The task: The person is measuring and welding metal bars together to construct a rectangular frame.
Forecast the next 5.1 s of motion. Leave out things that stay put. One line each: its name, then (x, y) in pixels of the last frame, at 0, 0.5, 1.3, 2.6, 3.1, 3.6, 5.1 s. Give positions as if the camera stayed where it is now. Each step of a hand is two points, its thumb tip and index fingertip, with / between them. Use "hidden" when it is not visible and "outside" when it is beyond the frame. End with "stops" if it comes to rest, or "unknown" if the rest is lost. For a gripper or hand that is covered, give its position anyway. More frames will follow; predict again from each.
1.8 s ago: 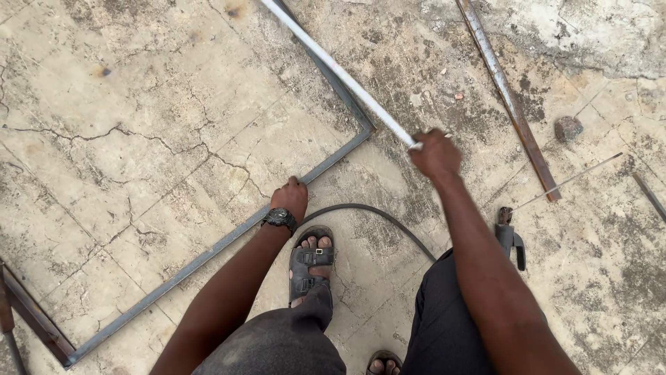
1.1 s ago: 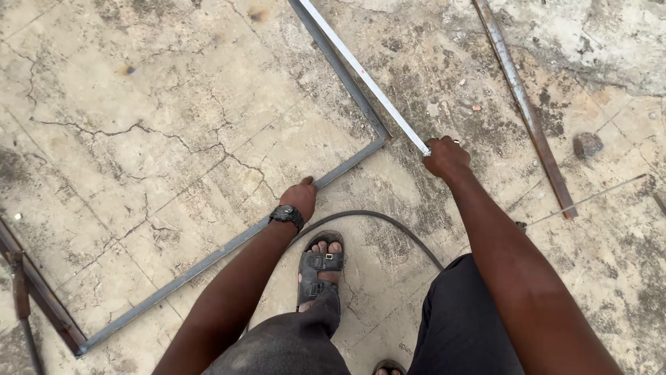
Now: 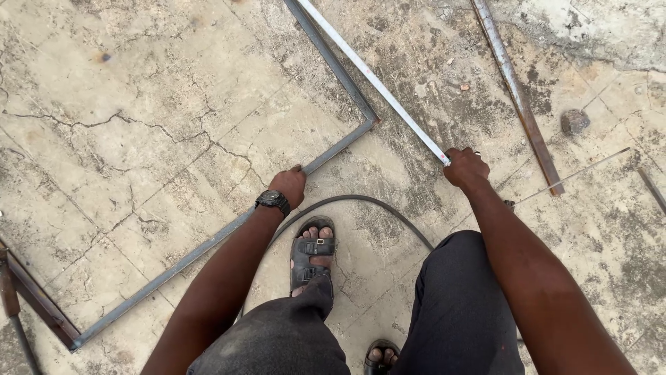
white and green tape measure: (453, 161) (453, 163) (449, 161) hidden hidden (389, 79) (408, 94)
left hand: (294, 186)/(299, 180) (293, 185)/(298, 179) (296, 185)/(298, 181) (299, 181)/(300, 174) (300, 181)/(302, 174) (299, 178)/(298, 179) (325, 165)/(332, 156)

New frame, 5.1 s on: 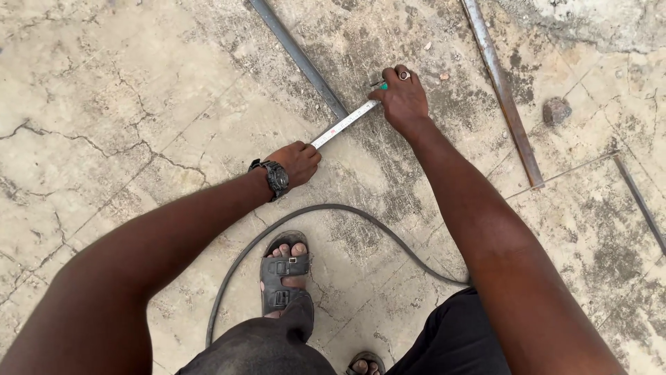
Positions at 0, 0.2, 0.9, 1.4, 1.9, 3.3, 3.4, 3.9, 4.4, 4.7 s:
left hand: (294, 174)/(302, 163) (299, 171)/(298, 164) (296, 169)/(347, 101) (295, 172)/(348, 105) (293, 170)/(344, 104) (297, 167)/(342, 106) (297, 167)/(342, 107) (295, 165)/(342, 107) (294, 167)/(340, 110) (298, 159)/(339, 106)

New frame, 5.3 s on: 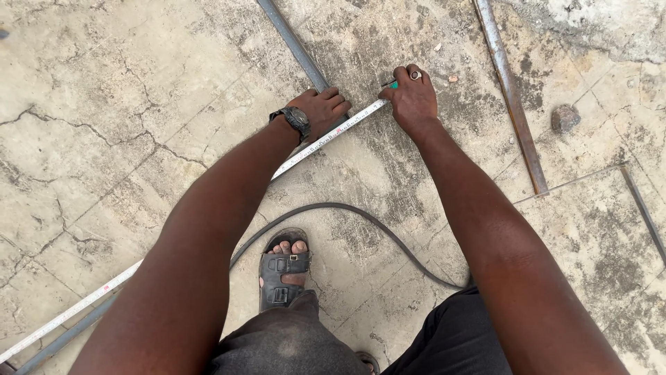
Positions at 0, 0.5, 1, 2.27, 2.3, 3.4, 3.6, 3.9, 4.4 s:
white and green tape measure: (395, 86) (397, 87) (396, 87) (403, 184) (404, 183) (429, 152) stops
left hand: (324, 126)/(347, 102) (312, 140)/(345, 104) (311, 147)/(344, 105) stops
right hand: (395, 102)/(382, 100) (396, 101)/(381, 101) (395, 103)/(381, 101) (404, 195)/(398, 188) (405, 193)/(400, 187) (356, 128)/(348, 123) (356, 125)/(347, 121) (356, 126)/(349, 124) (379, 143)/(380, 115)

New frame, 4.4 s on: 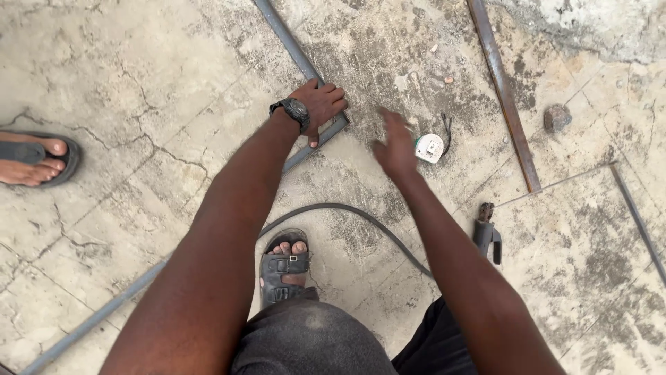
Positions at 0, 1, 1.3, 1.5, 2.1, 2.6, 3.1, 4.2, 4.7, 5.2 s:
black welding electrode holder with rod: (485, 233) (494, 215) (497, 242) (459, 264) (433, 252) (436, 255) (434, 253) stops
left hand: (312, 150)/(338, 104) (316, 154)/(345, 106) (315, 154)/(347, 103) (315, 156)/(348, 98) (315, 154)/(347, 96) (315, 131)/(343, 94) (313, 140)/(346, 91) (311, 150)/(343, 93) (312, 152)/(342, 94) (321, 115)/(341, 87)
right hand: (380, 141)/(381, 114) (478, 224)/(503, 217) (500, 243)/(521, 212) (464, 250)/(463, 230) (407, 252)/(431, 228) stops

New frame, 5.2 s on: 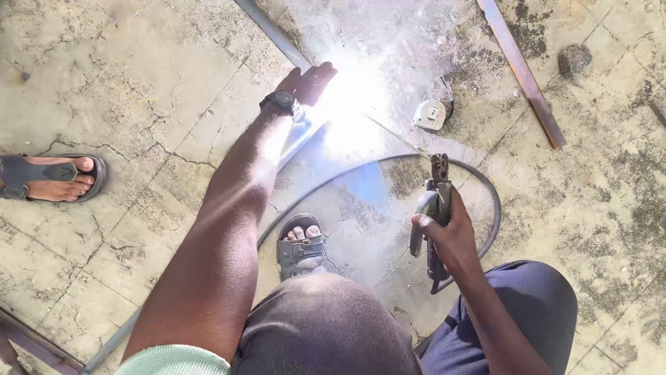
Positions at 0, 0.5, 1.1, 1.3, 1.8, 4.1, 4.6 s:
black welding electrode holder with rod: (436, 214) (435, 213) (434, 212) (440, 211) (469, 194) (359, 205) (357, 205)
left hand: (318, 99)/(334, 67) (311, 134)/(333, 71) (320, 119)/(335, 68) (311, 131)/(333, 70) (312, 134)/(334, 69) (264, 347)/(240, 352) (240, 334)/(202, 341)
right hand: (415, 218)/(434, 190) (414, 218)/(440, 189) (412, 217)/(431, 191) (417, 215)/(441, 186) (461, 194)/(477, 178) (347, 215)/(380, 194) (349, 221)/(377, 191)

